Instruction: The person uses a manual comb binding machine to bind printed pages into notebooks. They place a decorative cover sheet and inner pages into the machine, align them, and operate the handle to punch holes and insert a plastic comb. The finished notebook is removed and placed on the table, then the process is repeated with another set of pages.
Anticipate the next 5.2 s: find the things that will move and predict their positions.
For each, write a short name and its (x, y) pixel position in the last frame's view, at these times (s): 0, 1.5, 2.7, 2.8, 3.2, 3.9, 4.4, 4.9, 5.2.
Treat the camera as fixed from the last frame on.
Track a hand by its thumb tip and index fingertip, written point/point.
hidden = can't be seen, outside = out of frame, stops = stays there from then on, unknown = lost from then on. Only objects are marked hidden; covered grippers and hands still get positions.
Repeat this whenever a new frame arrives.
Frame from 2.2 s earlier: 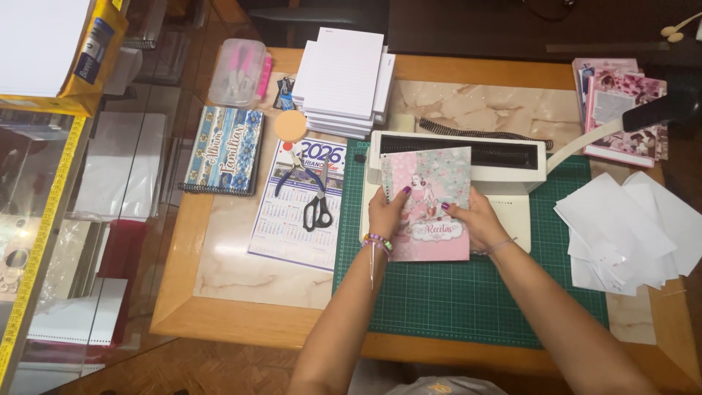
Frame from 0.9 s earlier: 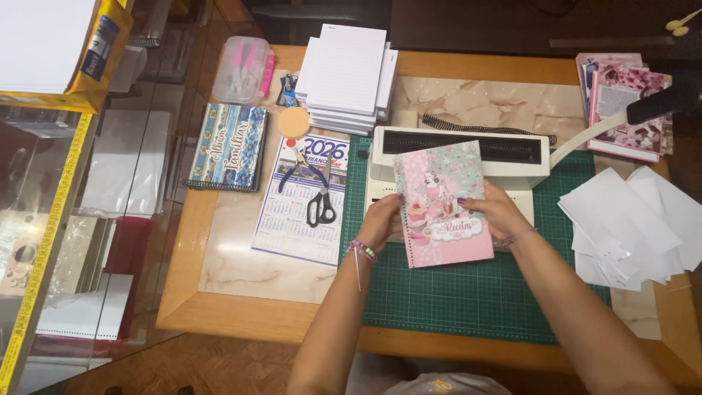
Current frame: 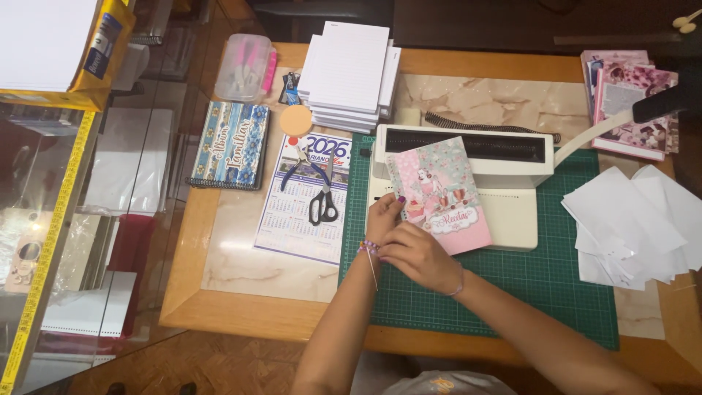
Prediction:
pink illustrated recipe notebook covers: (438, 199) (416, 191) (451, 205) (450, 205) (447, 209) (451, 207) (449, 204) (447, 212) (426, 220)
left hand: (400, 202)/(403, 199) (382, 197)/(384, 192) (415, 204)/(418, 199) (415, 203)/(417, 198) (406, 199)/(410, 198) (418, 225)/(414, 217) (416, 223)/(412, 217) (415, 224)/(413, 223) (398, 224)/(388, 214)
right hand: (380, 257)/(377, 255) (504, 226)/(505, 222) (499, 224)/(495, 204) (485, 226)/(485, 208) (477, 228)/(475, 212) (481, 230)/(483, 215) (478, 234)/(480, 215) (473, 247)/(473, 230) (453, 257)/(456, 238)

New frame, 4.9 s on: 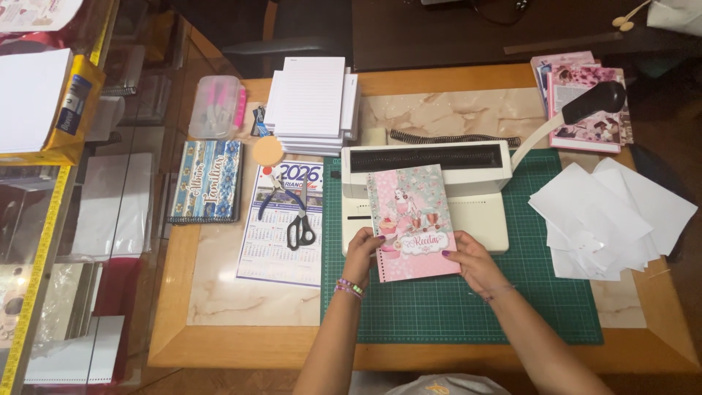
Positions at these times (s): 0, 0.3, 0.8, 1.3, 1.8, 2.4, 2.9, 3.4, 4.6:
pink illustrated recipe notebook covers: (414, 223) (397, 232) (285, 270) (265, 283) (257, 285) stops
left hand: (384, 238)/(383, 236) (371, 239)/(361, 230) (261, 277)/(246, 268) (239, 289)/(228, 276) (307, 258)/(290, 242) (416, 260)/(415, 228) (430, 253)/(423, 223) (446, 253)/(445, 225) (454, 248)/(446, 225)
right hand: (443, 253)/(443, 237) (426, 266)/(428, 246) (415, 268)/(413, 253) (411, 264)/(408, 253) (427, 254)/(423, 245) (452, 254)/(448, 226) (467, 245)/(462, 230) (546, 174)/(553, 154) (596, 151)/(596, 127)

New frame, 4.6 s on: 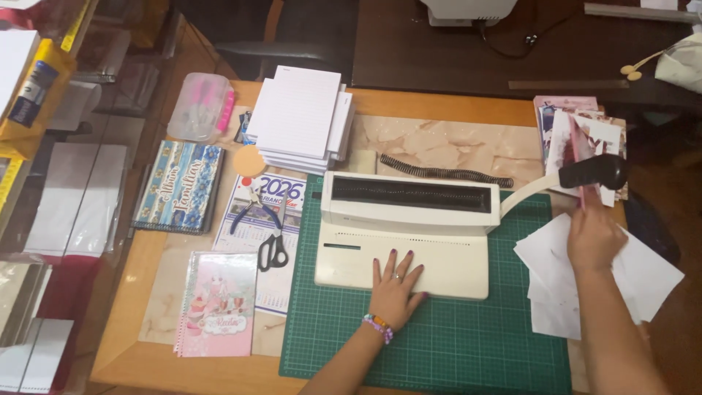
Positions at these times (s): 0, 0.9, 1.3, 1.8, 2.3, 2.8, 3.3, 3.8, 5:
pink floral cover with text panel: (577, 161) (409, 293) (419, 295) (413, 311) (408, 310) (403, 310) (427, 300) (408, 282) (409, 265)
pink back cover with white and gray inside: hidden hidden (348, 304) (412, 305) (396, 331) (393, 317) (394, 339) (388, 349) (388, 349)
left hand: (427, 293)/(422, 267) (386, 294)/(388, 280) (353, 290)/(359, 280) (372, 312)/(377, 313) (381, 341)/(393, 336) (353, 285)/(345, 258) (348, 323)/(350, 318) (344, 334)/(330, 332) (369, 297)/(365, 261)
right hand: (585, 208)/(586, 184) (437, 323)/(474, 287) (457, 307)/(464, 302) (431, 323)/(453, 298) (451, 319)/(446, 308) (441, 328)/(453, 308) (464, 325)/(472, 311) (446, 299)/(462, 276) (441, 302)/(441, 270)

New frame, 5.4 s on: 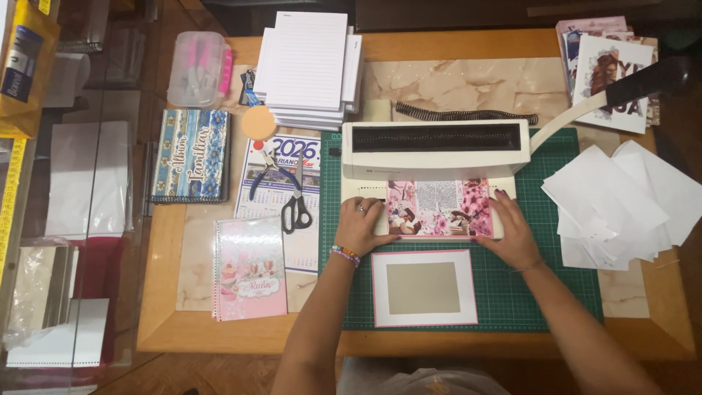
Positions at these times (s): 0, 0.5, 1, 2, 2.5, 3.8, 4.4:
right hand: (471, 236)/(488, 200) (477, 236)/(500, 216) (483, 232)/(503, 220) (419, 231)/(424, 219) (482, 231)/(492, 212) (487, 230)/(497, 210) (488, 230)/(492, 208)

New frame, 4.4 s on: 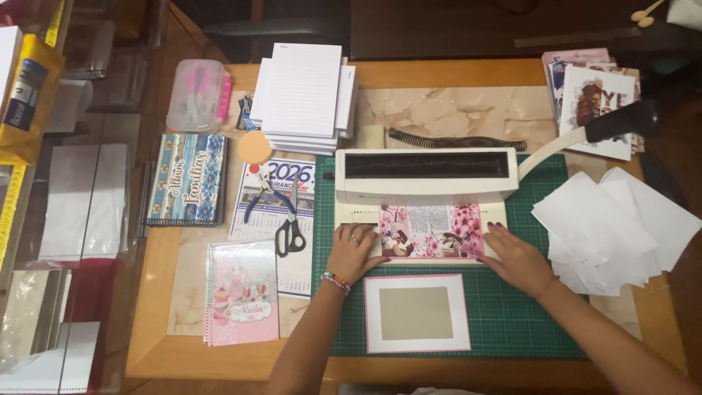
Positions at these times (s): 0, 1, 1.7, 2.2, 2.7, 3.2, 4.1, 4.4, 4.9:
binding machine lever with black grip: (584, 134) (581, 181) (585, 216) (580, 257) (538, 276) (529, 277) (587, 145) (580, 138) (580, 138)
left hand: (387, 257)/(376, 234) (456, 195)/(454, 150) (460, 196)/(455, 149) (459, 196)/(453, 148) (460, 196)/(452, 151) (463, 194)/(455, 143) (464, 272)/(453, 223) (461, 271)/(452, 224) (457, 268)/(454, 223)
right hand: (481, 260)/(484, 237) (583, 205)/(576, 191) (571, 227)/(584, 247) (569, 270)/(574, 243) (528, 291)/(538, 278) (518, 287)/(528, 268) (634, 115)/(621, 106) (621, 191)/(629, 180) (463, 267)/(466, 241)

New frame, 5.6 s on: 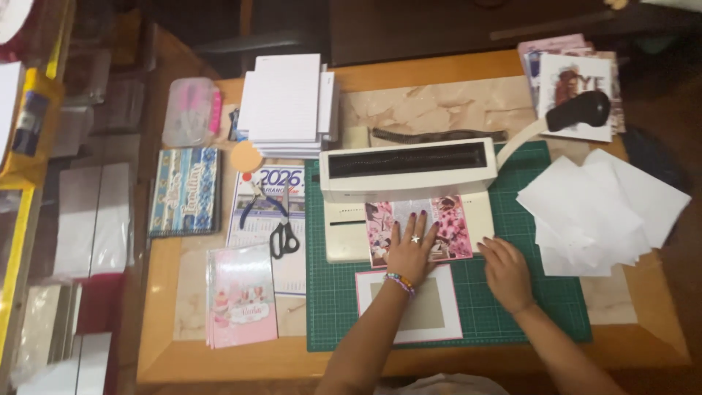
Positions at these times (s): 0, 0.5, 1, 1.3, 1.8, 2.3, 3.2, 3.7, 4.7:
pink floral cover with text panel: (419, 229) (418, 237) (430, 253) (425, 228) (424, 218) (427, 212) (412, 206) (385, 225) (291, 275)
left hand: (434, 264)/(437, 224) (426, 276)/(429, 237) (388, 242)/(380, 218) (381, 244)/(377, 234) (379, 241)/(378, 234) (319, 223)/(326, 227) (373, 235)/(375, 230) (352, 234)/(353, 229) (270, 280)/(248, 265)
right hand: (486, 259)/(478, 246) (476, 262)/(490, 250) (488, 250)/(490, 234) (485, 220)/(489, 203) (442, 247)/(451, 220) (446, 238)/(456, 212) (432, 228)/(441, 203) (413, 243)/(419, 217) (446, 281)/(451, 270)

